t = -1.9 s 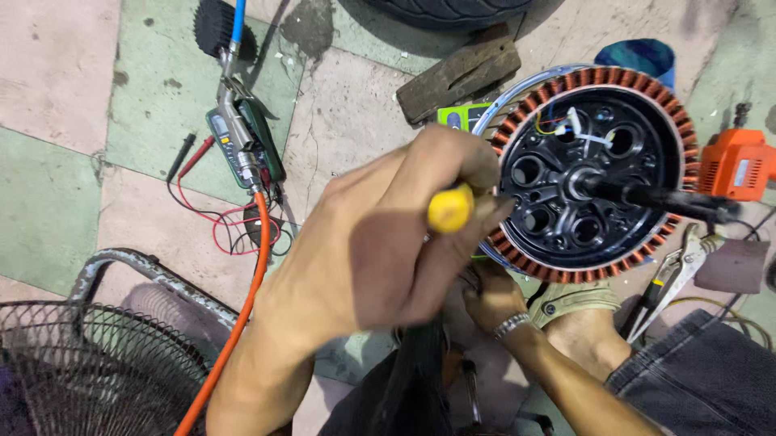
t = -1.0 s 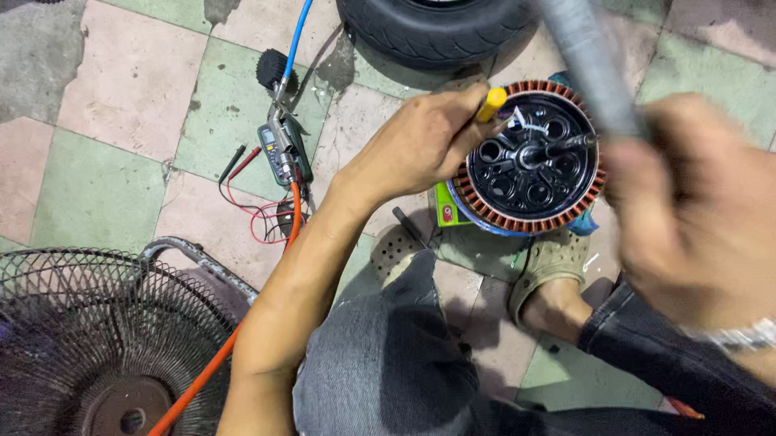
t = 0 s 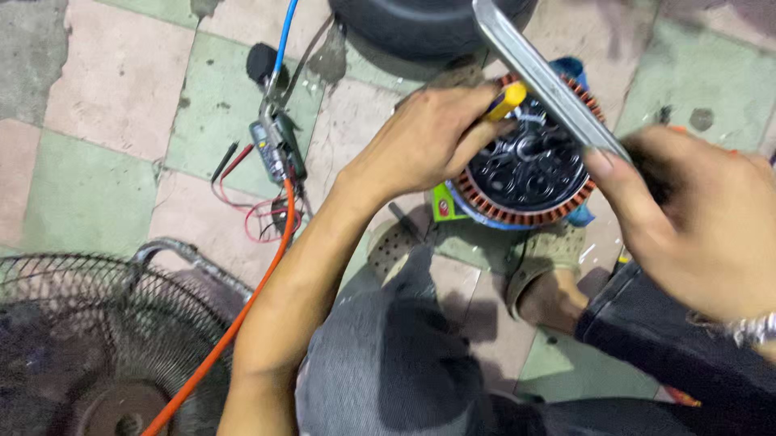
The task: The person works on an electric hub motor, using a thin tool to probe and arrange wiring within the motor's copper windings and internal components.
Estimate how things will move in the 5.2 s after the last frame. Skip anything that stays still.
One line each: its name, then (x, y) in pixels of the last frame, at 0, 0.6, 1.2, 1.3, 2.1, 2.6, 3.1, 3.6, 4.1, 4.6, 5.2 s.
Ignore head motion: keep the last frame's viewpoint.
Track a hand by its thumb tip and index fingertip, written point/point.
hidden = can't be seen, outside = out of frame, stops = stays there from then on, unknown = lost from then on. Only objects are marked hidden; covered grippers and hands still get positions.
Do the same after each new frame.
yellow-handled screwdriver: (504, 103) (535, 126) (388, 158) stops
flat steel tire lever: (564, 103) (457, 287) (448, 262) (437, 246) (432, 238) stops
thin metal spoke with bent end: hidden hidden hidden hidden (371, 146) (461, 182) (515, 173) (496, 172) (506, 191) (517, 186) (516, 190)
left hand: (509, 129)/(497, 111) (530, 157)/(542, 115) (361, 181)/(353, 173) (350, 200)/(341, 193) (360, 147)/(367, 143) (441, 185)/(448, 157) (421, 156)/(419, 143) (470, 210)/(447, 123) (485, 221)/(450, 125) (491, 202)/(448, 112) (489, 218)/(453, 116)
right hand: (606, 168)/(625, 180) (477, 310)/(481, 303) (469, 273)/(468, 268) (462, 294)/(461, 259) (462, 179)/(476, 156) (485, 172)/(474, 193) (523, 186)/(521, 170) (501, 180)/(494, 164) (518, 196)/(510, 185) (528, 190)/(522, 184) (532, 193)/(523, 188)

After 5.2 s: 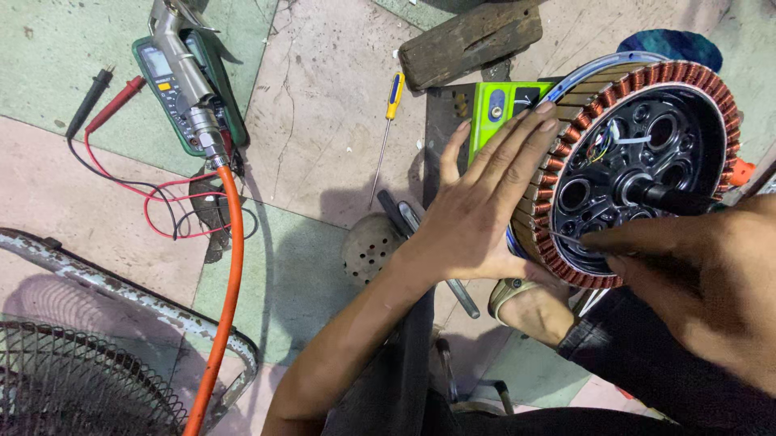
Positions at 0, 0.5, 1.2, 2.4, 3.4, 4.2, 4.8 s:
thin metal spoke with bent end: (588, 246) (595, 239) (590, 239) (569, 251) hidden (548, 234) (542, 247)
left hand: (559, 292)/(545, 125) (557, 290)/(543, 122) (557, 293)/(539, 122) (564, 264)/(536, 115) (555, 280)/(540, 118) (560, 267)/(543, 113) (559, 260)/(541, 115)
right hand: (620, 268)/(596, 243) (620, 262)/(591, 237) (610, 260)/(584, 236) (584, 282)/(568, 251) (584, 236)/(579, 206) (564, 269)/(551, 235) (539, 282)/(544, 254)

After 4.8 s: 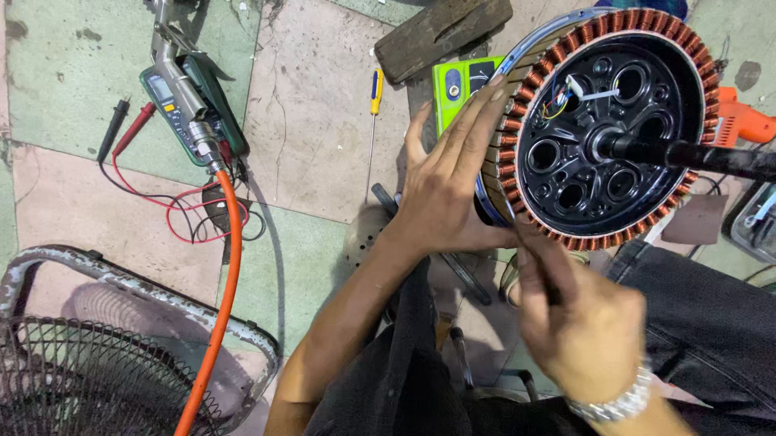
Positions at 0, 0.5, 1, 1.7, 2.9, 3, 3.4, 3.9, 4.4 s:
thin metal spoke with bent end: (519, 224) (515, 221) (510, 219) hidden (414, 270) (404, 259) (360, 208) (392, 210) (424, 267)
left hand: (542, 237)/(491, 93) (534, 250)/(484, 93) (533, 236)/(489, 93) (536, 246)/(481, 95) (410, 279)/(434, 248) (408, 280)/(432, 247) (403, 201)/(403, 185) (436, 195)/(428, 180) (451, 209)/(453, 201)
right hand: (521, 259)/(522, 230) (550, 218)/(542, 201) (512, 241)/(515, 215) (530, 202)/(542, 199) (431, 308)/(429, 292) (428, 316)/(431, 298) (571, 294)/(556, 251) (492, 226)/(505, 154) (486, 226)/(504, 155)

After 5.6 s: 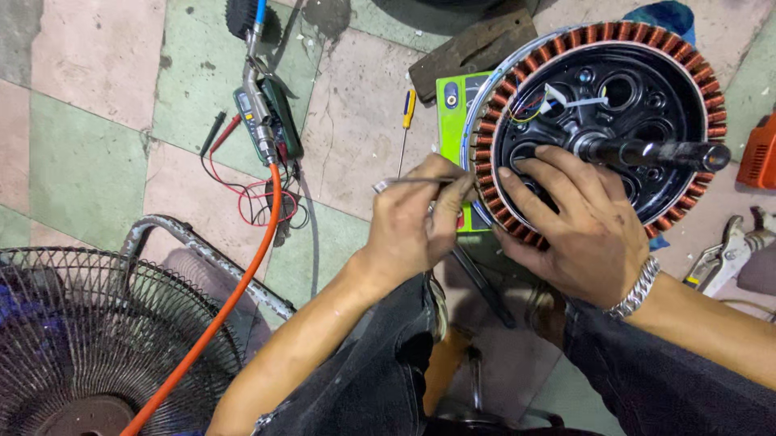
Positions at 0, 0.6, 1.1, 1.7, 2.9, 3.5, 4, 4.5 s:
thin metal spoke with bent end: (422, 180) (408, 240) (465, 270) (389, 194) (417, 255) (499, 270) (434, 113) (384, 174)
left hand: (468, 193)/(470, 185) (457, 197)/(457, 188) (469, 208)/(466, 207) (442, 185)/(448, 175) (461, 200)/(456, 191) (482, 206)/(478, 211) (466, 146)/(461, 151) (440, 173)/(445, 166)

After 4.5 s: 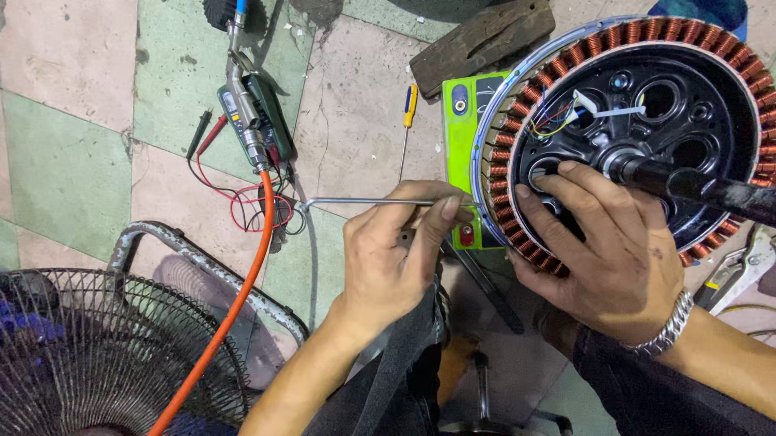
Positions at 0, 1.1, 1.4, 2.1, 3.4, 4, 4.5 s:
thin metal spoke with bent end: (388, 201) (441, 250) (456, 264) (465, 132) (450, 123) (504, 302) hidden
left hand: (453, 200)/(459, 191) (457, 187)/(458, 189) (476, 219)/(490, 204) (502, 183)/(496, 171) (483, 160)/(460, 155) (503, 237)/(484, 246) (472, 182)/(454, 184)

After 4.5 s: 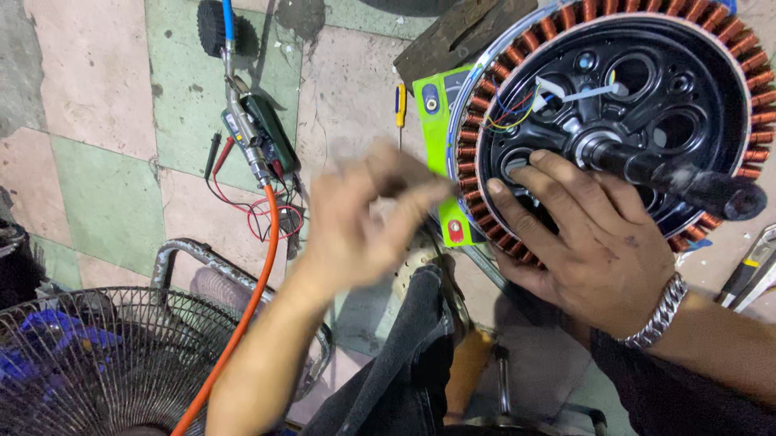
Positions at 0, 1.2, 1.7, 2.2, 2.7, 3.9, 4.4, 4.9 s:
thin metal spoke with bent end: hidden (357, 232) (414, 312) (528, 311) (598, 269) (534, 265) (507, 263) (473, 265)
left hand: (436, 180)/(419, 183) (411, 214)/(393, 208) (451, 240)/(431, 246) (472, 307)/(466, 289) (479, 272)/(423, 87) (505, 271)/(467, 87) (505, 292)/(474, 93) (511, 281)/(469, 89)
right hand: (492, 260)/(493, 184) (502, 247)/(499, 181) (514, 277)/(509, 192) (564, 367)/(561, 287) (650, 331)/(653, 295) (548, 329)/(554, 282) (541, 358)/(544, 297) (476, 347)/(505, 304)

